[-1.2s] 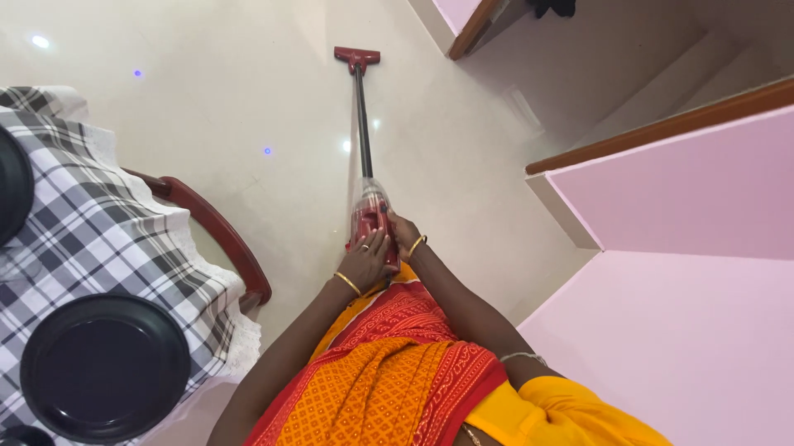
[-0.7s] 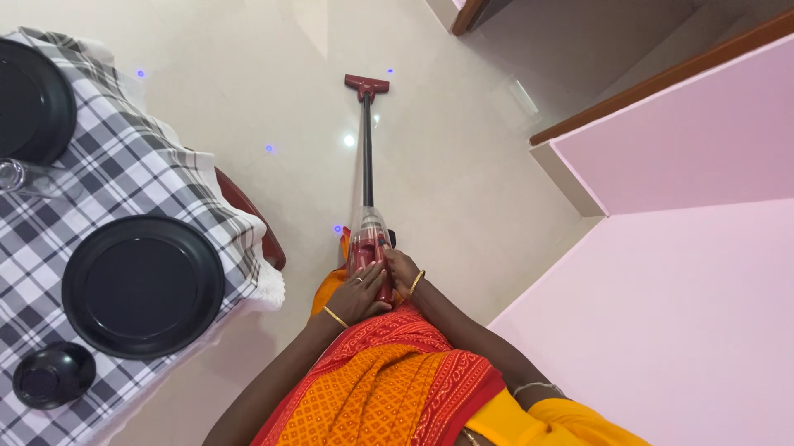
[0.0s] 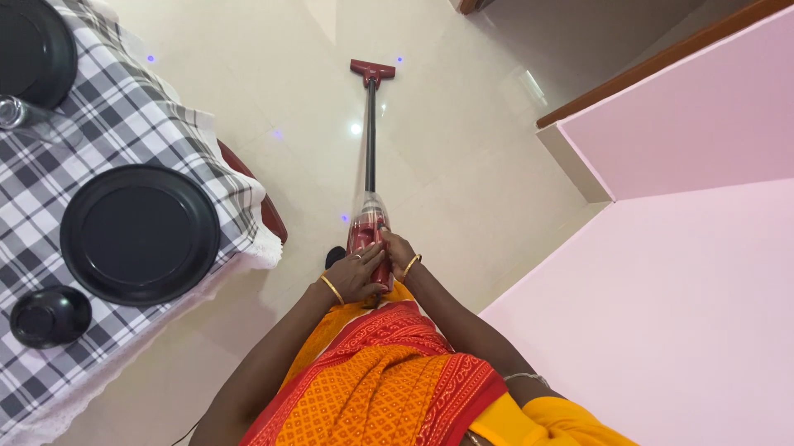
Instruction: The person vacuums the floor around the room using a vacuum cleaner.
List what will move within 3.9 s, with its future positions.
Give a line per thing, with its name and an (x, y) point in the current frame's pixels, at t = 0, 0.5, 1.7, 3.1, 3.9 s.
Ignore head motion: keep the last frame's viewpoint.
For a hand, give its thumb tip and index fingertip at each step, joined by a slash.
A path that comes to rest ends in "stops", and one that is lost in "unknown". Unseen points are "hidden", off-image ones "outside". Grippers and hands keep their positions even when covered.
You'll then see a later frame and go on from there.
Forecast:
red stick vacuum cleaner: (370, 202) (375, 256) (266, 388) outside outside
left hand: (387, 290)/(382, 249) (395, 350)/(389, 308) outside outside outside
right hand: (384, 227)/(369, 234) (387, 282)/(375, 289) (276, 412)/(267, 411) outside outside

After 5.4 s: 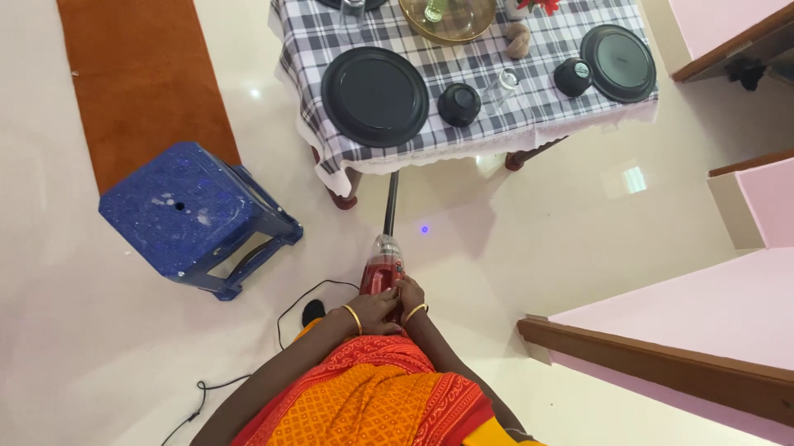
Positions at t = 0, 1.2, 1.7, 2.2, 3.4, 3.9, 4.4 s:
red stick vacuum cleaner: (386, 244) (379, 283) (337, 282) (276, 279) (288, 284) (298, 282) (267, 294)
left hand: (401, 332)/(402, 298) (381, 380)/(376, 348) (304, 376)/(321, 339) (221, 358)/(250, 319) (238, 369)/(262, 332) (247, 369)/(271, 328) (193, 385)/(226, 348)
right hand: (398, 282)/(398, 275) (380, 323)/(381, 311) (335, 315)/(338, 304) (268, 295)/(261, 292) (270, 308)/(265, 305) (283, 309)/(287, 302) (256, 320)/(255, 323)

